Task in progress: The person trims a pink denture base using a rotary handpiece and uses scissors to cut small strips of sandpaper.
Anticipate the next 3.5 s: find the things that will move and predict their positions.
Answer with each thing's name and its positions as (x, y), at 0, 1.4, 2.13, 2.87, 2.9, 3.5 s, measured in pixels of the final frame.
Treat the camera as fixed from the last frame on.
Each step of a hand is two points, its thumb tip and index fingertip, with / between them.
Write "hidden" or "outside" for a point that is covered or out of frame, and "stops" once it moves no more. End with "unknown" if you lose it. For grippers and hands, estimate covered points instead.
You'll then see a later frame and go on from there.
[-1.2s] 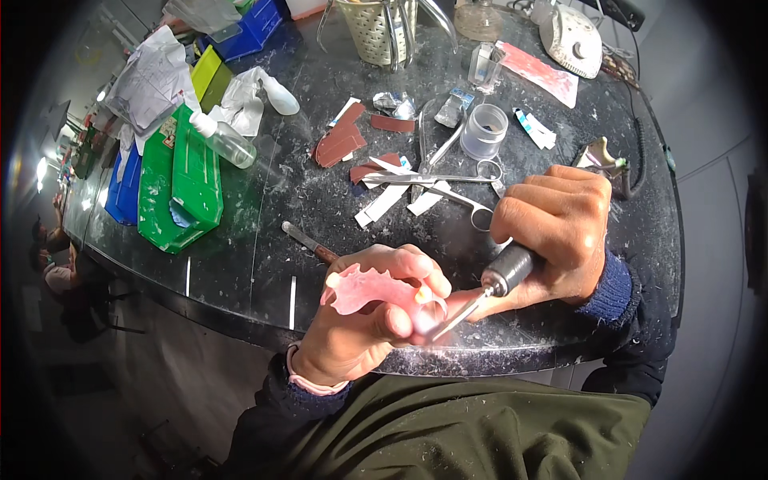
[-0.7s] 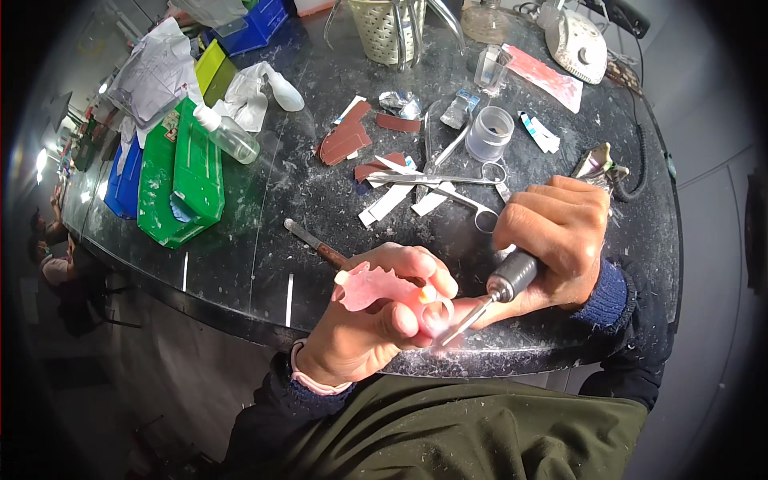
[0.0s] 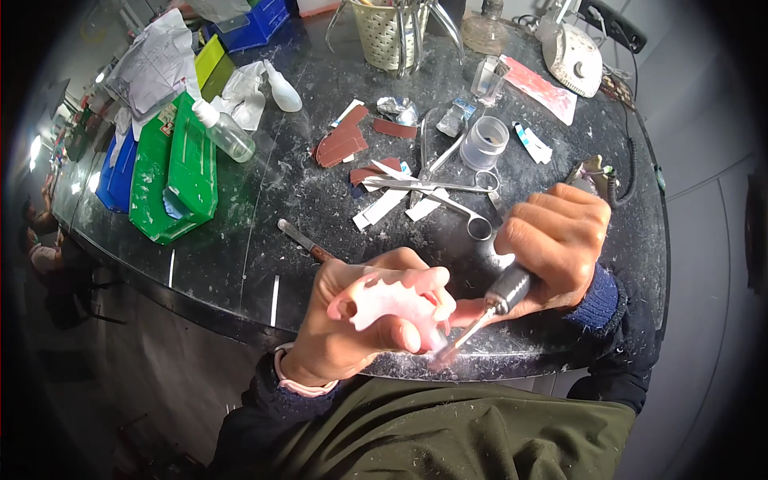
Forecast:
pink denture base: (391, 305) (399, 323) (397, 307) (402, 327) stops
left hand: (402, 359)/(436, 279) (369, 355)/(427, 287) (391, 339)/(425, 281) (387, 343)/(426, 304) (384, 340)/(423, 307) (361, 345)/(416, 301)
right hand: (458, 311)/(526, 249) (477, 294)/(535, 242) (496, 285)/(529, 240) (463, 311)/(532, 241) (462, 312)/(532, 241) (456, 317)/(527, 245)

